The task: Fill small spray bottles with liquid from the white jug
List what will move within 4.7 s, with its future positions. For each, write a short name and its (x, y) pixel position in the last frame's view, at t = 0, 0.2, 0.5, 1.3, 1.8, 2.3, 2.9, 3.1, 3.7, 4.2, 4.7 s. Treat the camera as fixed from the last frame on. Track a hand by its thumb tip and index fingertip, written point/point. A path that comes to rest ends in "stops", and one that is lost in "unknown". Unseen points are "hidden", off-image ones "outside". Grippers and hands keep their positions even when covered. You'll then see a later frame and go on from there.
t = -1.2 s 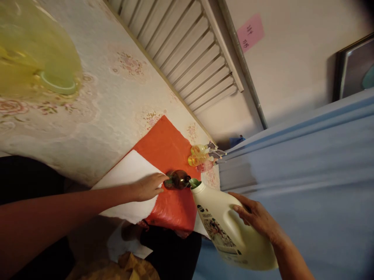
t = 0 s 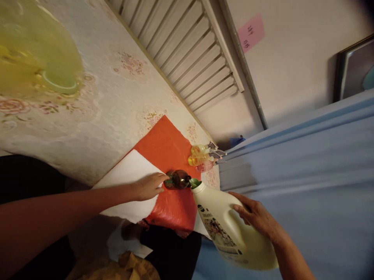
white jug with green spout: (234, 228) (234, 228) (234, 228) (234, 228) (234, 228) (228, 229) (227, 174) (221, 152) (182, 135) stops
left hand: (161, 188)/(171, 180) (161, 188)/(171, 180) (161, 188)/(171, 181) (161, 188)/(171, 181) (161, 188)/(171, 182) (161, 188)/(171, 180) (159, 188)/(170, 180) (159, 188)/(170, 180) (159, 190)/(169, 180) (159, 188)/(170, 180) (159, 184)/(161, 184)
right hand: (233, 204)/(227, 194) (233, 204)/(227, 194) (233, 203)/(227, 194) (233, 203)/(227, 194) (233, 204)/(227, 194) (231, 211)/(226, 199) (242, 178)/(240, 171) (232, 161)/(233, 154) (192, 143)/(192, 140) (197, 177)/(197, 173) (183, 210)/(180, 205)

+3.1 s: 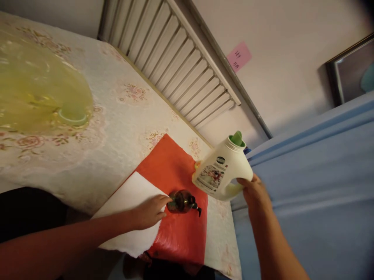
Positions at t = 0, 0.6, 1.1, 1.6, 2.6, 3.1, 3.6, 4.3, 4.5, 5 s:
white jug with green spout: (224, 170) (184, 153) stops
left hand: (162, 213)/(174, 202) (162, 215)/(173, 202) (162, 212)/(173, 202) (162, 208)/(164, 208) stops
right hand: (237, 178)/(237, 171) (194, 161)/(195, 157) (202, 198)/(202, 193) (190, 238)/(186, 231) (186, 244)/(182, 236) stops

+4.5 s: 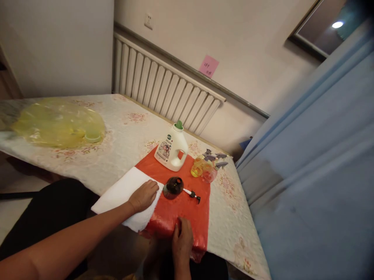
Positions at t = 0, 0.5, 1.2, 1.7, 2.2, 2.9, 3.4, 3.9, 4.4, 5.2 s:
black pump head with white tube: (193, 195) (193, 195) (193, 195) (193, 195) (193, 195) (203, 194) (207, 186) (191, 178) (180, 179) (183, 179)
right hand: (180, 223)/(178, 218) (180, 223)/(178, 218) (180, 223)/(178, 218) (189, 220)/(187, 215) (194, 199)/(196, 191) (200, 193)/(200, 191) (206, 188)/(205, 184) (191, 177)/(186, 178) (182, 181)/(176, 177) (172, 190)/(178, 179)

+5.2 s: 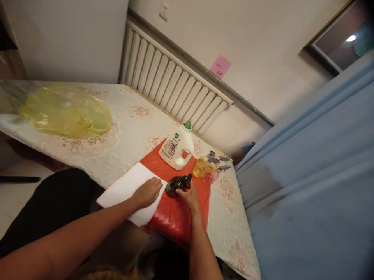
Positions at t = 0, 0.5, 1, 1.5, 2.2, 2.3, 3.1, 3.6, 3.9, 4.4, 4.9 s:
white jug with green spout: (178, 147) (178, 147) (178, 147) (178, 147) (178, 147) (178, 147) (183, 148) (182, 146) (169, 155) (165, 156) (167, 153)
dark amber bottle: (176, 186) (176, 187) (194, 182) (206, 180) stops
black pump head with white tube: (188, 179) (187, 179) (206, 176) (215, 174) stops
right hand: (177, 189)/(183, 178) (173, 191)/(181, 180) (193, 182)/(199, 176) (203, 178)/(210, 174) (199, 166)/(200, 165) (195, 161)/(198, 159) (192, 149)/(194, 149) (191, 154)/(192, 152) (181, 162)/(181, 159) (176, 163)/(176, 160) (178, 175)/(181, 170)

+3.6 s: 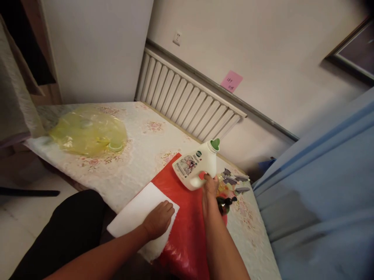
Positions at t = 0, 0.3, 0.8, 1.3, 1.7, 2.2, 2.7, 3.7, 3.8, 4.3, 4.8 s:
white jug with green spout: (196, 166) (183, 175) (179, 177) (180, 173) stops
left hand: (169, 216)/(172, 217) (169, 216)/(172, 218) (170, 215)/(172, 218) (171, 214)/(173, 217) (171, 213)/(173, 217) (179, 217)/(186, 209) (177, 218)/(185, 200) (176, 219)/(185, 201) stops
right hand: (206, 175)/(207, 172) (195, 183)/(195, 179) (190, 184)/(190, 181) (192, 200)/(195, 193) (193, 223)/(193, 217) (203, 245)/(206, 231) (199, 246)/(211, 224) (198, 246)/(210, 225) (198, 245)/(210, 225) (199, 244)/(210, 225) (199, 241)/(205, 226)

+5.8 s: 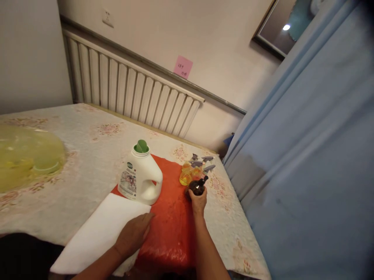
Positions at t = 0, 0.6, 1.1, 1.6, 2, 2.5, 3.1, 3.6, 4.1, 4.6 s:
dark amber bottle: (196, 189) (166, 233) (158, 242) (160, 239) (166, 227) (166, 164) (156, 147) (154, 145) (155, 143) (155, 140)
black pump head with white tube: (203, 180) (174, 212) (160, 217) (138, 195) (125, 191) (130, 206) (125, 205) stops
left hand: (148, 222)/(154, 217) (168, 217)/(174, 197) (164, 223)/(168, 206) (147, 197)/(151, 184) (132, 190)/(135, 184) (136, 204)/(139, 202) (132, 203)/(136, 204) stops
right hand: (190, 189)/(201, 185) (165, 240)/(173, 207) (154, 257)/(165, 216) (157, 255)/(168, 216) (163, 239)/(172, 205) (168, 174)/(169, 152) (160, 156)/(155, 137) (162, 151)/(153, 135) (162, 148)/(153, 133) (160, 145)/(152, 132)

